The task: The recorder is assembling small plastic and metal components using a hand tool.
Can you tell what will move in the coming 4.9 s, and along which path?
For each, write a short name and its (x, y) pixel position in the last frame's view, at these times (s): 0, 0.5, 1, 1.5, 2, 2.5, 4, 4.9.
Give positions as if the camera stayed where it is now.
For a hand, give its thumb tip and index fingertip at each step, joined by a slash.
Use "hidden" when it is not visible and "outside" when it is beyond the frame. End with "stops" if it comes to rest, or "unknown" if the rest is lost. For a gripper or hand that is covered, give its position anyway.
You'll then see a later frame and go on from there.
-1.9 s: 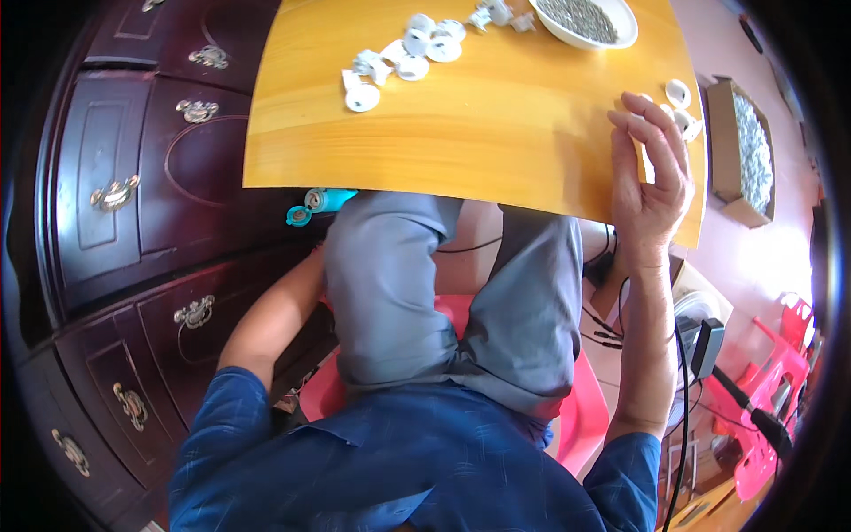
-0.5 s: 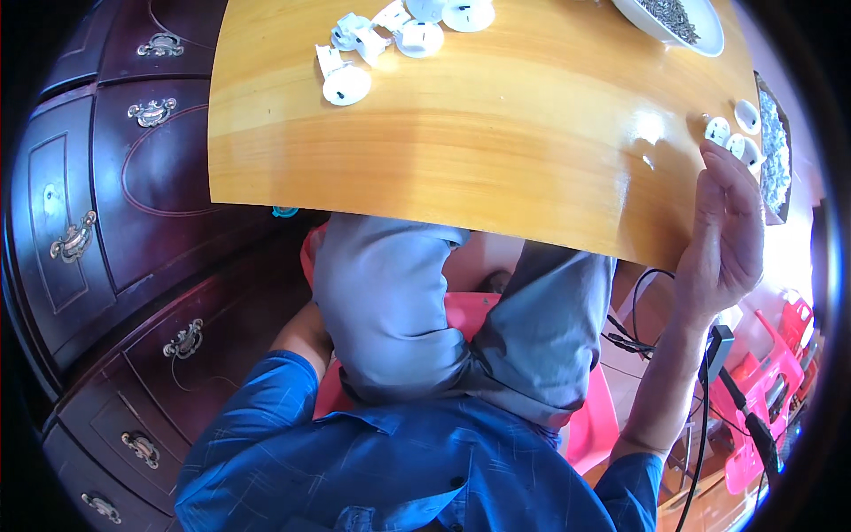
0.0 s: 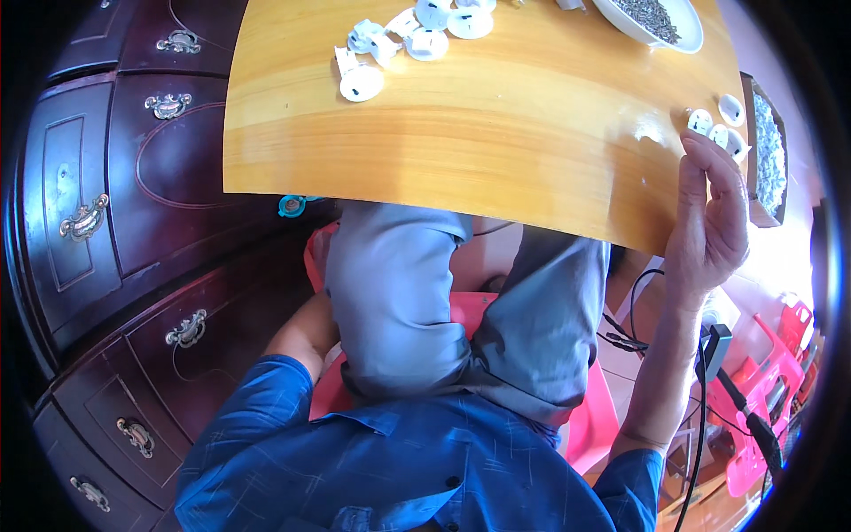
silver and black electric screwdriver: hidden hidden hidden (346, 271) (248, 328) (285, 345) hidden hidden
right hand: (690, 162)/(691, 148) (691, 163)/(691, 147) (695, 164)/(696, 150) (543, 274)/(510, 268) (393, 210)/(367, 203) (365, 219)/(345, 205) (387, 203)/(358, 198) (381, 203)/(355, 196)

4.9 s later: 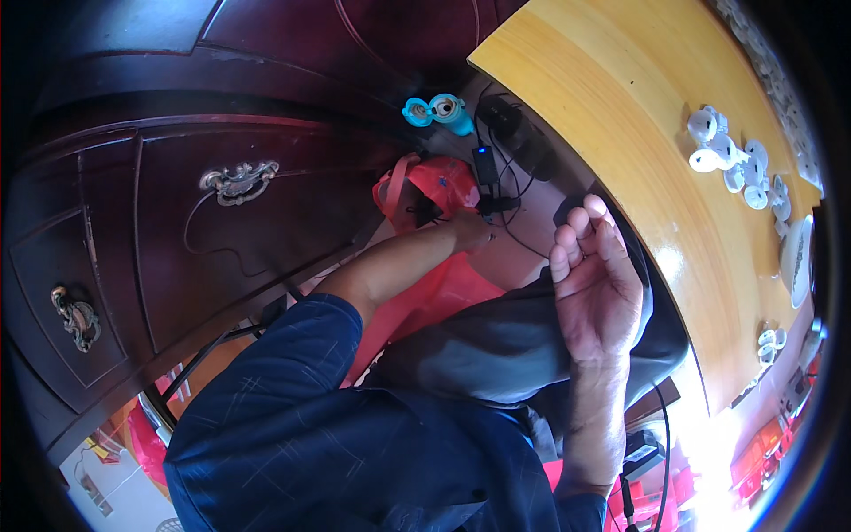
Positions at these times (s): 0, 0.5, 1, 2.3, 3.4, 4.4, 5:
silver and black electric screwdriver: hidden (482, 240) (399, 248) (503, 231) (513, 220) (414, 279) (413, 258)
left hand: (476, 245)/(478, 241) (464, 251)/(471, 239) (373, 290)/(411, 229) (493, 242)/(492, 228) (511, 221)/(511, 217) (393, 330)/(423, 253) (393, 292)/(420, 239)
right hand: (617, 230)/(593, 198) (617, 219)/(589, 189) (615, 201)/(591, 177) (633, 237)/(619, 225) (635, 233)/(618, 204) (572, 195)/(536, 190) (604, 213)/(583, 196)

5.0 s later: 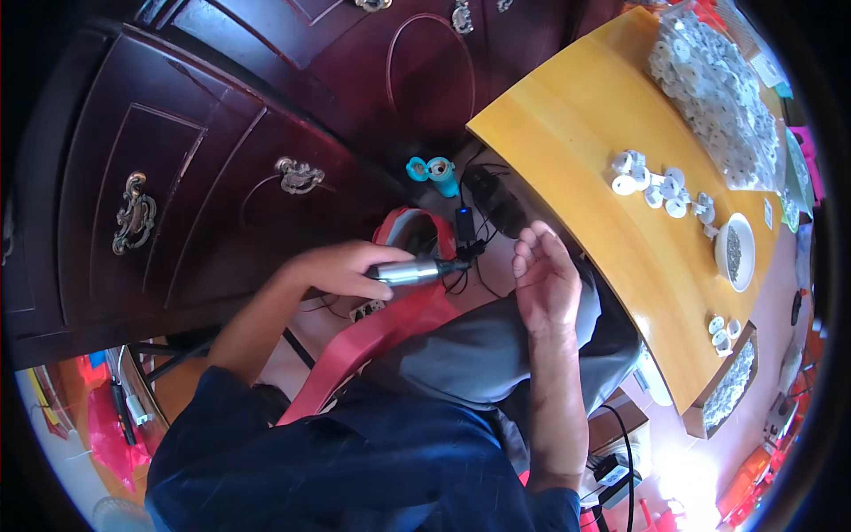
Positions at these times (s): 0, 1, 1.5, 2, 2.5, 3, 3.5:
silver and black electric screwdriver: (407, 273) (454, 285) (467, 289) (425, 279) (374, 288) (414, 308) (454, 328)
left hand: (388, 297)/(413, 259) (454, 297)/(459, 293) (449, 298)/(462, 288) (407, 300)/(435, 274) (343, 324)/(387, 267) (381, 348)/(427, 278) (417, 366)/(469, 311)
right hand: (554, 236)/(538, 224) (551, 234)/(537, 223) (552, 233)/(537, 221) (549, 225)/(532, 215) (534, 228)/(495, 227) (533, 280)/(520, 274) (750, 234)/(743, 223)

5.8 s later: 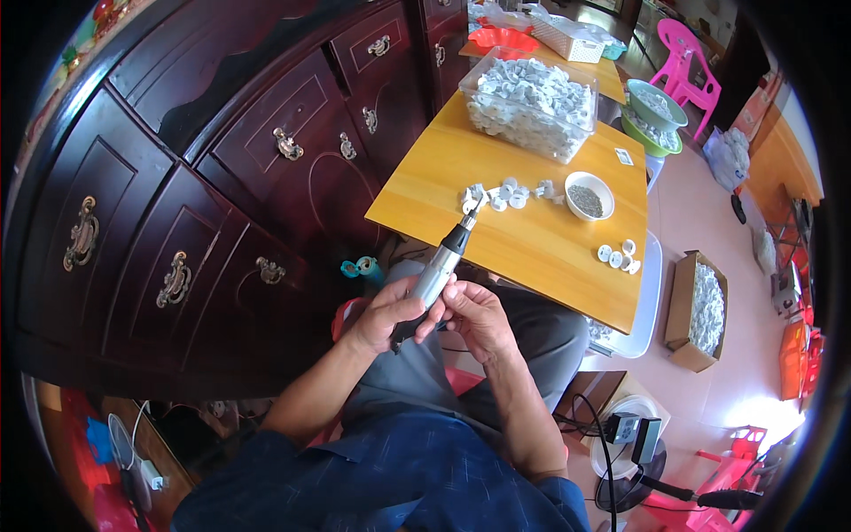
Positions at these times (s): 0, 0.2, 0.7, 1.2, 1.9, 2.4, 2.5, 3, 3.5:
silver and black electric screwdriver: (433, 278) (442, 281) (438, 285) (432, 321) (424, 333) (424, 332) (422, 332) (429, 321) (447, 266)
left hand: (419, 301)/(452, 279) (429, 309)/(454, 287) (431, 316)/(446, 300) (414, 342)/(439, 324) (413, 353)/(433, 338) (409, 344)/(431, 341) (407, 344)/(429, 340) (423, 343)/(434, 327) (448, 286)/(449, 268)
right hand: (454, 285)/(445, 299) (455, 290)/(445, 302) (460, 292)/(451, 298) (501, 272)/(500, 269) (492, 275)/(492, 272) (493, 272)/(492, 267) (490, 271)/(489, 266) (486, 261)/(484, 252) (521, 212)/(530, 200)

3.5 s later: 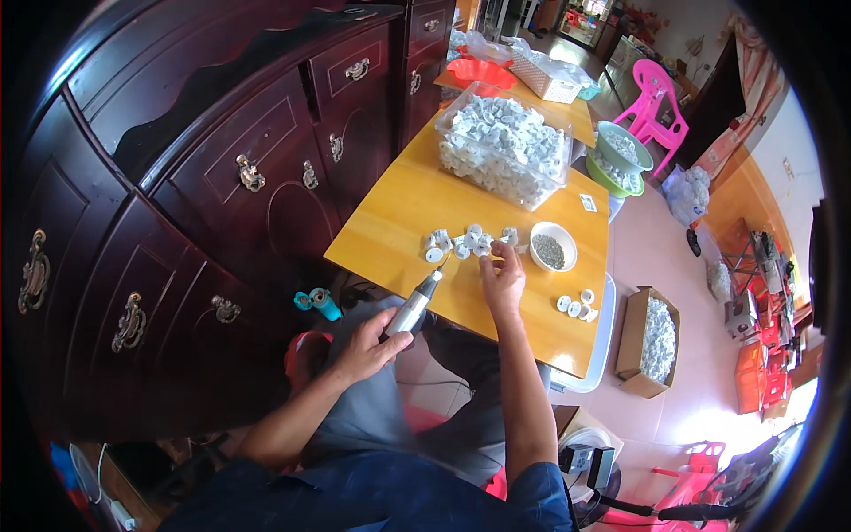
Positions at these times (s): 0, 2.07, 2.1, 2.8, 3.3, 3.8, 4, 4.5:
silver and black electric screwdriver: (408, 314) (428, 322) (427, 322) (428, 323) (427, 322) (412, 314) (361, 306) (355, 305)
round white plastic socket part: (481, 249) (475, 279) (474, 279) (473, 281) (473, 282) (482, 275) (489, 274) (498, 275)
left hand: (409, 335)/(409, 314) (426, 338)/(427, 332) (426, 338)/(428, 332) (424, 341)/(427, 333) (421, 332)/(427, 334) (410, 322)/(416, 326) (358, 316)/(366, 310) (357, 311)/(363, 310)
right hand: (482, 258)/(493, 246) (469, 283)/(472, 272) (469, 284)/(473, 272) (468, 286)/(472, 273) (468, 286)/(471, 274) (478, 279)/(480, 267) (487, 280)/(485, 270) (502, 280)/(512, 259)

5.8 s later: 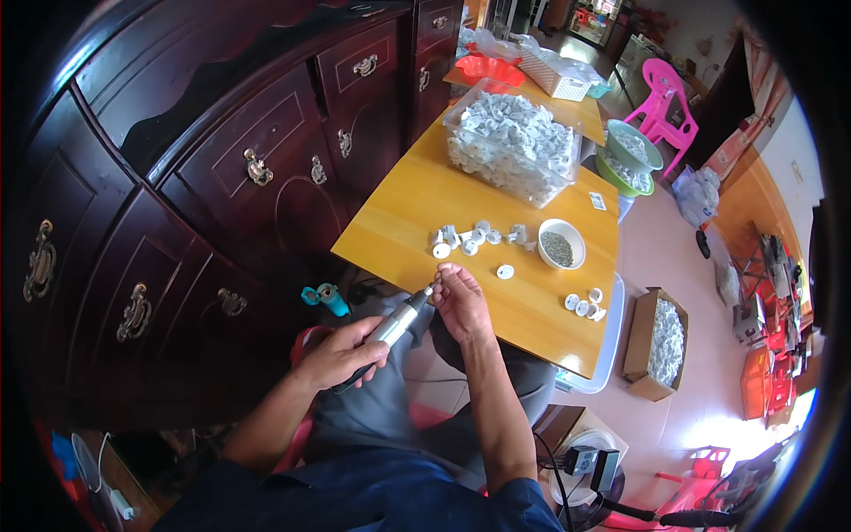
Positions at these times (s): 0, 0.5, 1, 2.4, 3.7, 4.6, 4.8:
silver and black electric screwdriver: (392, 326) (402, 334) (406, 331) (429, 322) (432, 322) (421, 320) (420, 318)
round white plastic socket part: (505, 271) (505, 271) (505, 271) (478, 279) (478, 279) (540, 297) (558, 297)
left hand: (387, 345)/(396, 327) (396, 357)/(405, 329) (401, 353)/(413, 328) (427, 342)/(431, 319) (428, 335)/(436, 328) (415, 331)/(427, 325) (412, 331)/(424, 324)
right hand: (448, 268)/(442, 266) (452, 278)/(452, 276) (458, 272)/(457, 267) (479, 282)/(483, 273) (478, 284)/(481, 274) (533, 293)/(534, 289) (565, 291)/(569, 282)

